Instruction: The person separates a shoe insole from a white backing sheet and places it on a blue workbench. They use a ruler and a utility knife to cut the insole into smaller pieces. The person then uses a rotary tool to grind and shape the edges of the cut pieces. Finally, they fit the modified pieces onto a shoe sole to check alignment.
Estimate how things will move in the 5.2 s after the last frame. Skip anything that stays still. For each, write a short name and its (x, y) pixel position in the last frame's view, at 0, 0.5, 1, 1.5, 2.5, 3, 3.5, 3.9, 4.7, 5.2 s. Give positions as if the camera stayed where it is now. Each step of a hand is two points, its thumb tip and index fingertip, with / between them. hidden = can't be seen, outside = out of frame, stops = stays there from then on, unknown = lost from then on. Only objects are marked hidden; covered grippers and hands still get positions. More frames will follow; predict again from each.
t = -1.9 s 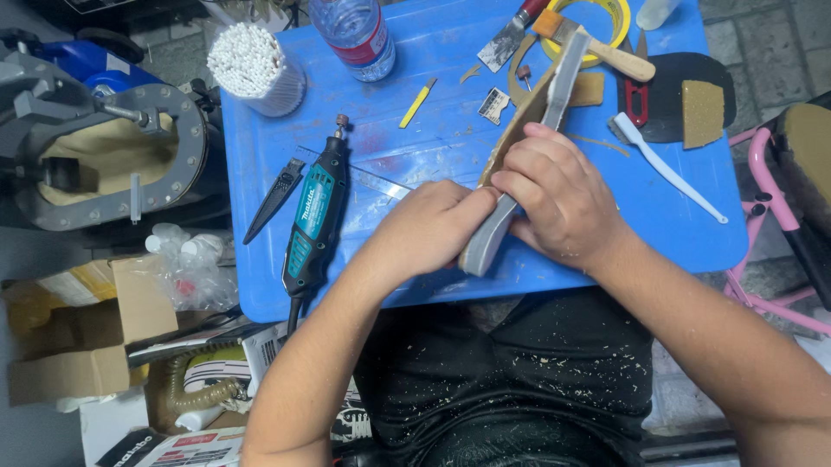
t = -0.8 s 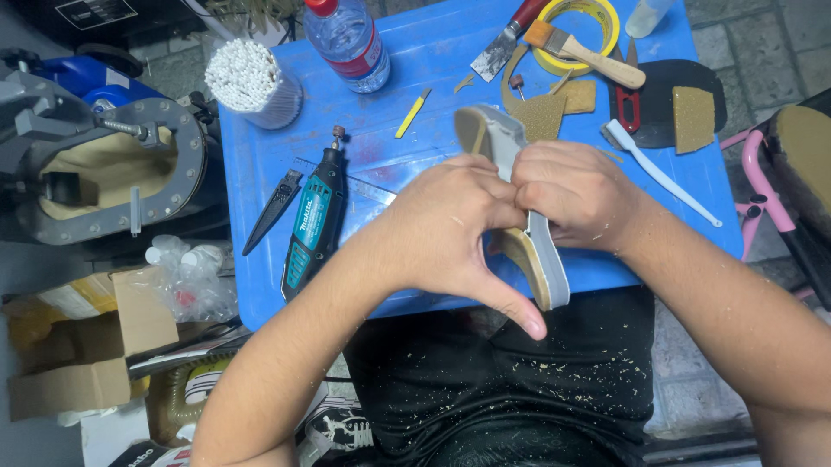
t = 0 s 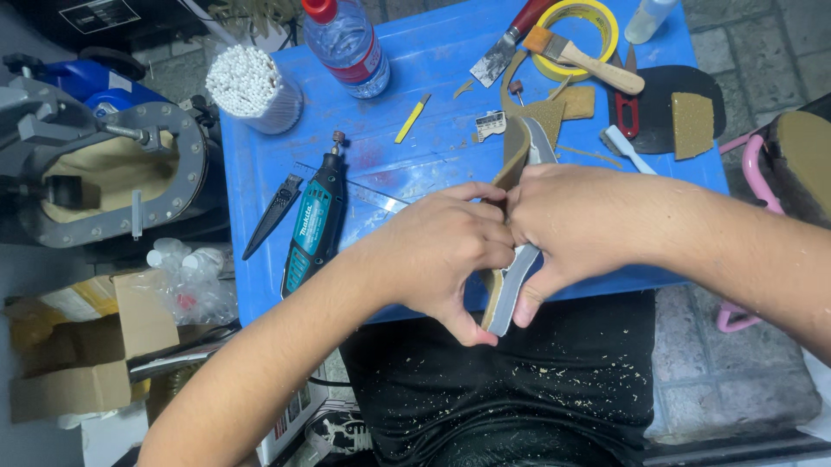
tan rubber shoe sole: (501, 214) (478, 191) (474, 201) (485, 201) (416, 185) (426, 213) (467, 197) (480, 216) (474, 276) (457, 343)
white and gray foam sole backing: (532, 227) (508, 210) (515, 209) (517, 214) (484, 202) (466, 196) (501, 187) (514, 193) (512, 253) (561, 311)
left hand: (483, 346)/(499, 272) (471, 337)/(463, 254) (483, 345)/(457, 273) (484, 337)/(468, 285) (423, 298)/(389, 261) (448, 192)/(439, 195) (479, 212)/(470, 167) (511, 246)/(476, 191) (508, 306)/(501, 256) (484, 369)/(483, 337)
right hand: (536, 328)/(529, 263) (515, 281)/(519, 230) (520, 287)/(514, 248) (524, 340)/(535, 264) (519, 265)/(482, 253) (500, 257)/(477, 242) (502, 228)/(482, 164) (500, 219)/(493, 187) (496, 275)/(464, 222) (559, 328)/(546, 320)

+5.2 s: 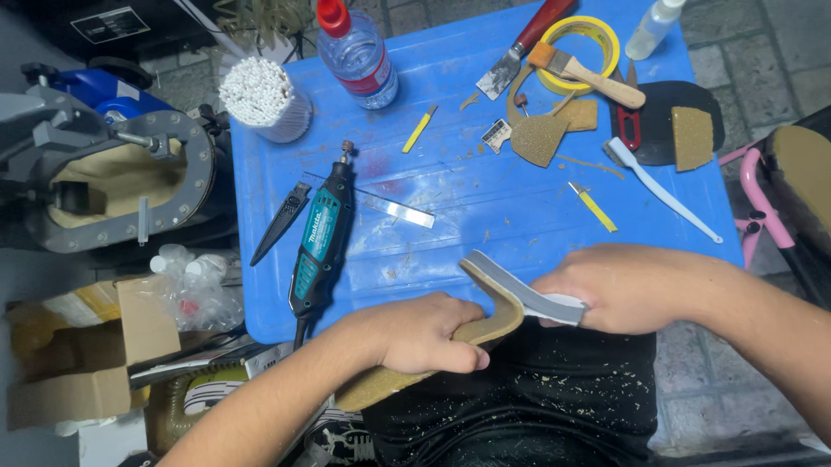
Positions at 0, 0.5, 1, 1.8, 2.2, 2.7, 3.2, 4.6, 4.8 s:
tan rubber shoe sole: (454, 340) (485, 281) (465, 298) (470, 384) (343, 380) (396, 249) (445, 229) (474, 230) (478, 227)
white and gray foam sole backing: (556, 307) (510, 276) (495, 289) (565, 334) (738, 220) (586, 158) (614, 197) hidden hidden
left hand: (482, 364)/(480, 334) (511, 297)/(496, 232) (489, 323)/(468, 261) (459, 414)/(489, 427) (321, 402)/(413, 353) (369, 227)/(409, 197) (440, 208)/(409, 165) (469, 261)/(513, 237) (465, 265)/(512, 227)
right hand: (554, 323)/(541, 316) (505, 292)/(483, 201) (494, 292)/(447, 216) (585, 361)/(593, 365) (602, 228)/(562, 222) (598, 118)/(568, 112) (631, 183)/(621, 153) (778, 280)/(797, 269) (742, 197)/(758, 183)

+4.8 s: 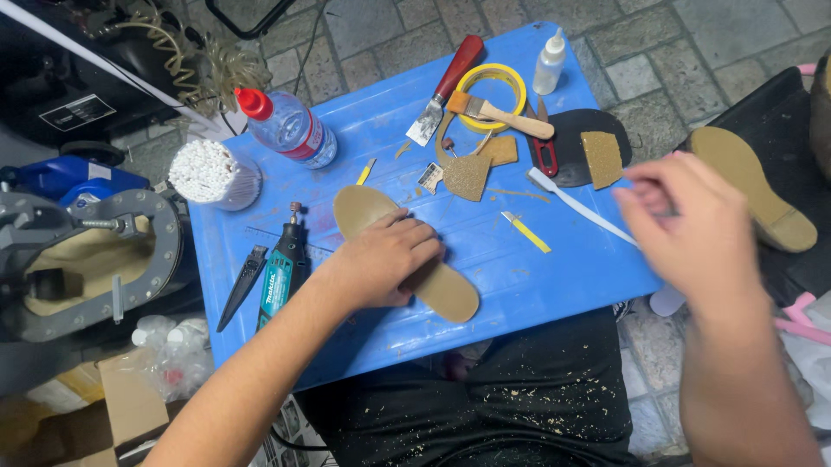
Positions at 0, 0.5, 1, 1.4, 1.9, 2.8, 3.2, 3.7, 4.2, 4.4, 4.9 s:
tan rubber shoe sole: (408, 257) (377, 218) (388, 253) (404, 249) (398, 259) (394, 250) (397, 258) (410, 247) (429, 227) (427, 219) (429, 214)
small tan rubber heel piece: (466, 176) (470, 188) (475, 202) (408, 183) (404, 199) (398, 192) (398, 200) (381, 198) (379, 263) stops
left hand: (402, 295)/(438, 254) (398, 251)/(344, 171) (391, 211)/(383, 196) (390, 220)/(388, 186) (395, 212)/(400, 194) (385, 204)/(367, 172) (381, 206)/(380, 187) (364, 204)/(363, 195) (387, 275)/(360, 241) (396, 285)/(355, 240) (387, 287)/(361, 238)
right hand: (627, 200)/(638, 187) (451, 198)/(440, 158) (472, 193)/(442, 179) (413, 172)/(398, 139) (403, 186)/(405, 143) (414, 208)/(400, 159) (411, 208)/(396, 164) (403, 206)/(390, 193) (387, 248)/(381, 243) (392, 253)/(381, 246) (417, 267)/(380, 225)

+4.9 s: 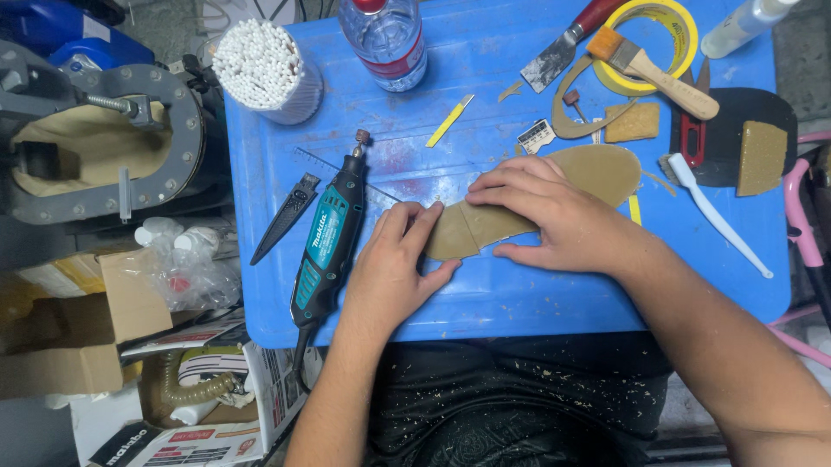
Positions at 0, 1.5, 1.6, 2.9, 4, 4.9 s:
tan rubber shoe sole: (539, 201) (527, 210) (527, 210) (522, 212) (530, 210) (545, 207)
small tan rubber heel piece: (449, 232) (431, 152) (424, 150) stops
yellow utility knife: (449, 121) (547, 127) (560, 153) (495, 199) (491, 200) (520, 199)
thin metal ruler: (369, 188) hidden hidden (369, 189) (240, 154) (494, 262)
teal and black rotary tool: (328, 232) (328, 232) (328, 232) (328, 232) (310, 224) (317, 221)
left hand: (456, 268)/(439, 205) (442, 184)/(406, 127) (412, 171)/(394, 132) (315, 191)/(312, 159) (167, 136)/(139, 134) (467, 223)/(456, 201)
right hand: (501, 257)/(472, 200) (523, 137)/(524, 102) (539, 139)/(521, 125) (488, 244)/(470, 191) (477, 221)/(469, 199) (513, 221)/(506, 193)

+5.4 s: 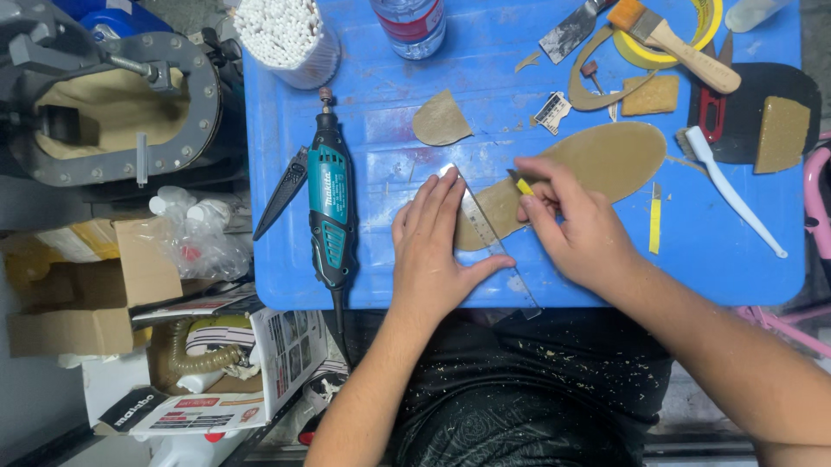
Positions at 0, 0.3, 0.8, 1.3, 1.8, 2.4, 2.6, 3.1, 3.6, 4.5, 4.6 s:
yellow utility knife: (525, 188) (516, 206) (503, 214) (502, 215) (501, 215) (488, 207) (487, 208) (490, 215) (502, 233) (518, 215) (506, 208)
left hand: (515, 269)/(460, 181) (510, 271)/(464, 184) (507, 266)/(466, 184) (503, 265)/(468, 184) (503, 262)/(468, 185) (495, 259)/(466, 186) (489, 254)/(467, 186) (488, 255)/(465, 188) (498, 259)/(468, 187) (508, 268)/(466, 182) (507, 267)/(465, 183)
right hand: (529, 202)/(521, 168) (512, 208)/(514, 195) (489, 208)/(502, 210) (490, 207)/(501, 208) (490, 210)/(500, 210) (483, 207)/(494, 210) (479, 211)/(488, 211) (483, 217)/(491, 215) (494, 235)/(505, 237) (528, 220)/(523, 207) (513, 216)/(509, 205)

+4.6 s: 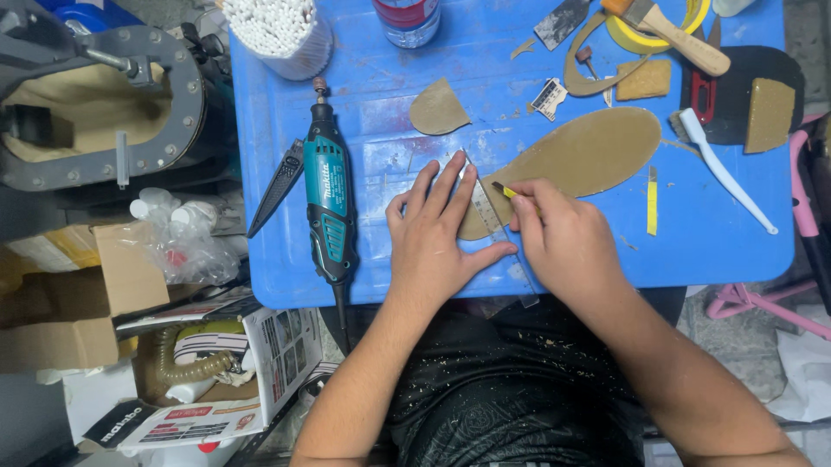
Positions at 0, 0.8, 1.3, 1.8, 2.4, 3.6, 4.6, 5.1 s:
tan rubber shoe sole: (553, 170) (553, 170) (553, 170) (553, 170) (553, 170) (553, 170) (537, 193) (521, 223)
yellow utility knife: (513, 195) (493, 196) (493, 201) (497, 212) (508, 229) (522, 249) (533, 178) (540, 134)
left hand: (514, 254)/(471, 170) (501, 245)/(474, 171) (504, 249)/(471, 173) (505, 248)/(472, 174) (506, 253)/(471, 172) (514, 254)/(472, 172) (473, 204)/(480, 189) (473, 157)/(476, 141)
right hand: (520, 202)/(515, 191) (496, 201)/(498, 193) (495, 206)/(497, 202) (499, 217)/(503, 215) (507, 235)/(510, 230) (522, 259)/(526, 256) (515, 170)/(508, 147) (512, 236)/(489, 140)

